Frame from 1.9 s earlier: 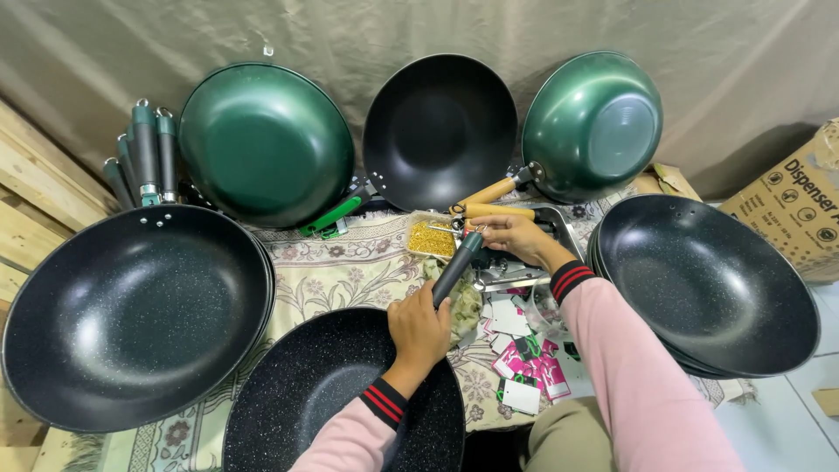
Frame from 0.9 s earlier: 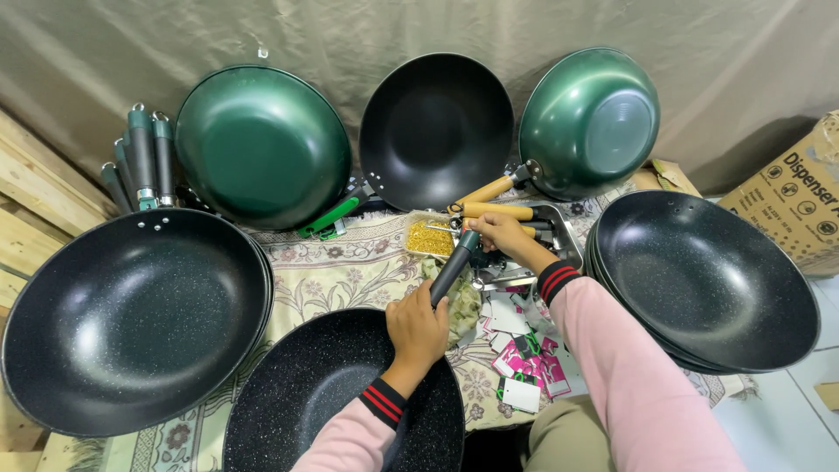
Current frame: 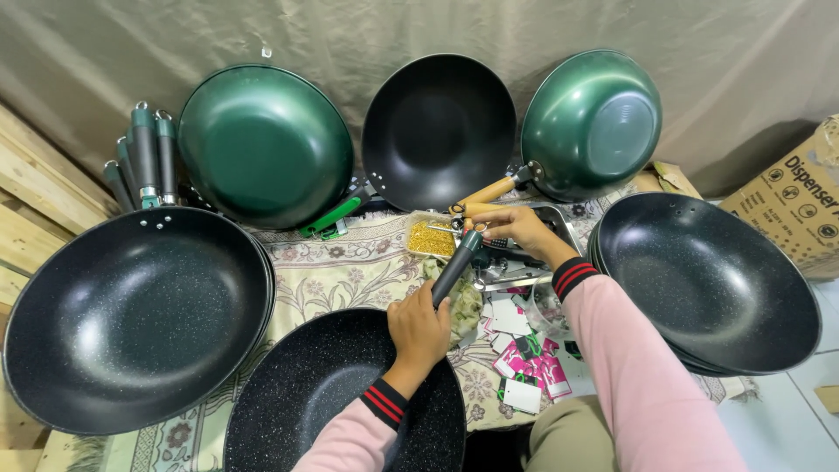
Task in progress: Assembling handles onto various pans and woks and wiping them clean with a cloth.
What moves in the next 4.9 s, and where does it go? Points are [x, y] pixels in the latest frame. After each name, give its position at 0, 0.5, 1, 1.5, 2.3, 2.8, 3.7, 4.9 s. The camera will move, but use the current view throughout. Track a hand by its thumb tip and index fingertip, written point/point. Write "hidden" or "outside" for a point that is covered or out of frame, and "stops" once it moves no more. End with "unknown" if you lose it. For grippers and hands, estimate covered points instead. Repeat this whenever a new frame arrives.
right hand: [481, 238]/[473, 217] [481, 230]/[477, 220] [467, 226]/[470, 220] [485, 226]/[478, 215] [478, 227]/[472, 216] [468, 225]/[469, 218] [481, 232]/[469, 216] [467, 223]/[467, 219]

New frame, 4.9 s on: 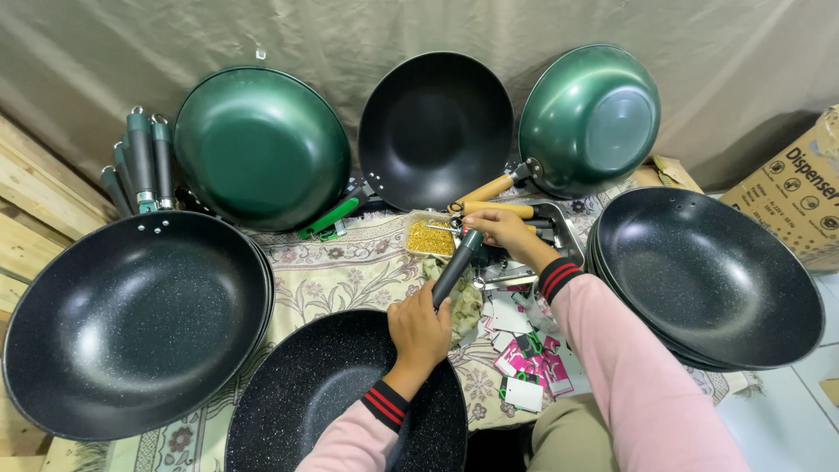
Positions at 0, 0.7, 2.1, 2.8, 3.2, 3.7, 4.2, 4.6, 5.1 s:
right hand: [466, 222]/[466, 218] [482, 228]/[472, 218] [479, 234]/[470, 218] [465, 225]/[466, 219] [483, 226]/[471, 216] [482, 232]/[471, 218] [478, 224]/[474, 221] [472, 222]/[473, 222] [464, 222]/[470, 217]

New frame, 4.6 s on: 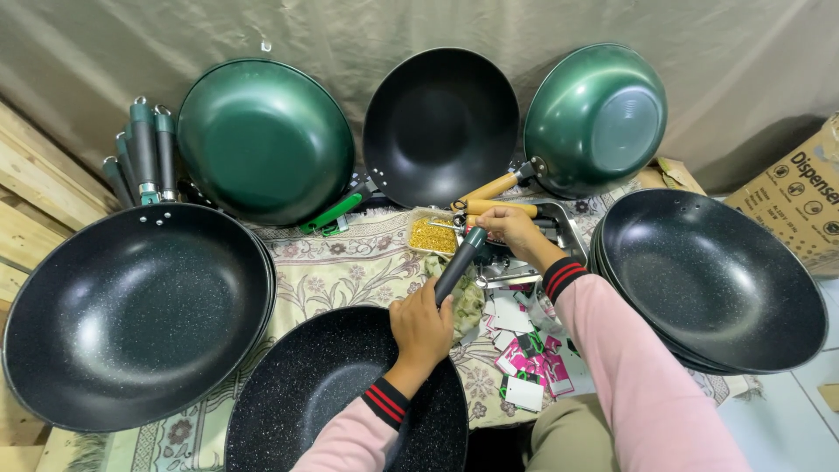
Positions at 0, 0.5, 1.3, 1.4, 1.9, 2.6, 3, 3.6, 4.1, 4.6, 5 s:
black speckled wok with grey-green handle: [346, 397] [348, 398] [346, 399] [347, 398] [346, 400] [347, 398] [346, 399] [349, 393] [358, 366] [370, 357] [370, 357]
metal hanging-loop handle screw: [482, 224] [483, 226] [486, 228] [485, 224] [486, 227] [485, 228] [484, 227] [483, 226] [494, 216] [508, 216] [508, 216]
left hand: [451, 295]/[437, 281] [452, 296]/[438, 283] [454, 297]/[436, 294] [454, 297]/[437, 293] [455, 297]/[434, 304] [455, 298]/[433, 307] [455, 297]/[433, 308] [455, 295]/[433, 302] [459, 276]/[440, 288] [424, 236]/[420, 236] [419, 246]/[416, 240]
right hand: [474, 219]/[476, 219] [466, 219]/[472, 214] [471, 218]/[483, 229] [470, 218]/[480, 228] [490, 233]/[479, 215] [483, 227]/[472, 220] [485, 224]/[474, 220] [481, 227]/[474, 221] [491, 209]/[494, 204] [440, 229]/[438, 234] [432, 235]/[436, 239]

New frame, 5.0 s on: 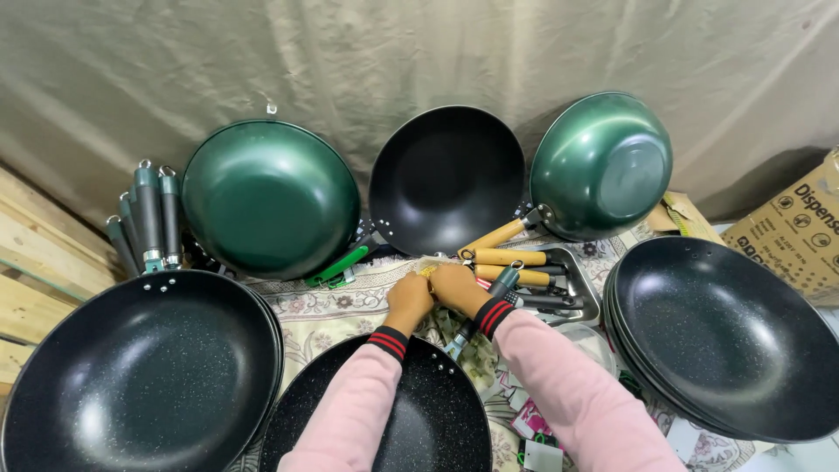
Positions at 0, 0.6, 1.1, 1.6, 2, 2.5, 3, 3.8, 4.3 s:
left hand: [426, 295]/[423, 289] [447, 283]/[444, 275] [428, 279]/[434, 281] [430, 278]/[437, 281] [422, 273]/[432, 275] [420, 266]/[428, 272] [421, 266]/[429, 271] [437, 299]/[435, 294] [433, 296]/[432, 295]
right hand: [439, 284]/[442, 287] [450, 264]/[451, 263] [460, 260]/[460, 260] [459, 264]/[460, 265] [458, 264]/[459, 266] [457, 265]/[458, 269] [459, 263]/[461, 269] [449, 288]/[449, 290] [444, 288]/[448, 295]

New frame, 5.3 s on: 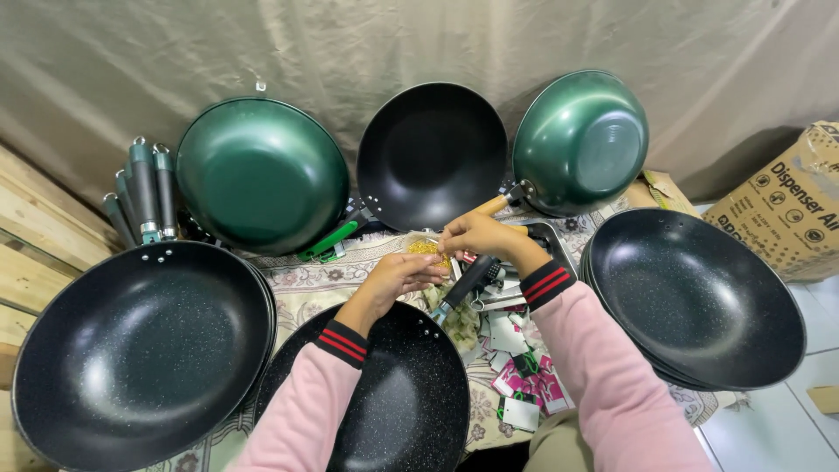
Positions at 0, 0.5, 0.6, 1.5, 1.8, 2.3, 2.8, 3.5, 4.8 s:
small gold safety pin: [440, 253] [457, 257] [468, 261] [484, 279] [489, 274] [487, 275] [478, 279] [433, 301] [413, 315]
pink and white paper tag: hidden hidden hidden hidden hidden hidden [476, 304] [419, 313] [419, 331]
left hand: [429, 257]/[438, 260] [445, 269]/[445, 272] [447, 270]/[445, 278] [483, 277]/[482, 282] [512, 329]/[511, 324] [502, 331]/[503, 333] [472, 307]/[475, 297] [406, 317]/[399, 295] [417, 333]/[413, 313]
right hand: [444, 251]/[444, 253] [468, 250]/[469, 245] [478, 256]/[480, 249] [489, 281]/[486, 277] [493, 274]/[493, 273] [491, 276]/[490, 275] [483, 281]/[481, 275] [440, 305]/[436, 297] [420, 318]/[415, 311]

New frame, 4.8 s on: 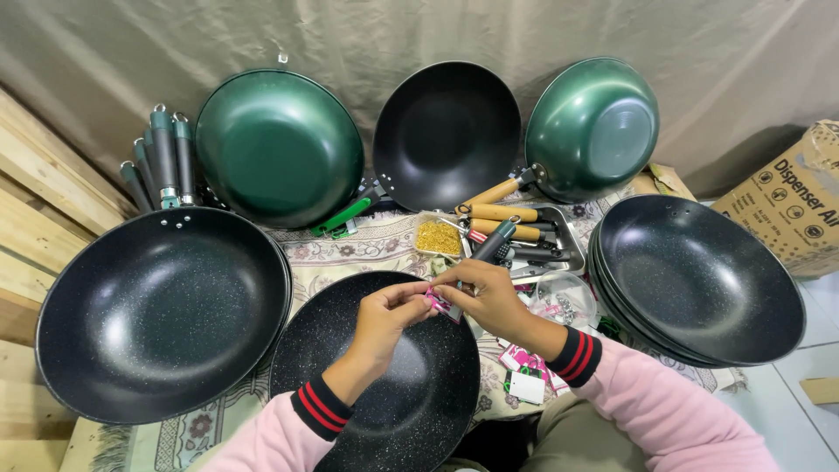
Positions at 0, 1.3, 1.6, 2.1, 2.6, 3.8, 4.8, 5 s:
small gold safety pin: [431, 285] [431, 287] [429, 290] [421, 287] [424, 281] [467, 263] hidden hidden
pink and white paper tag: [435, 300] [435, 300] [432, 303] [420, 302] [419, 293] [469, 286] hidden hidden
left hand: [433, 302]/[429, 285] [430, 296]/[428, 286] [431, 298]/[423, 286] [402, 292]/[400, 279] [391, 285]/[382, 277] [468, 260]/[450, 252] [513, 245]/[515, 222] [514, 247]/[515, 225]
right hand: [438, 287]/[433, 281] [438, 292]/[435, 290] [436, 294]/[433, 291] [438, 290]/[432, 286] [442, 293]/[432, 279] [472, 268]/[471, 261] [518, 234]/[517, 235] [518, 236]/[516, 236]

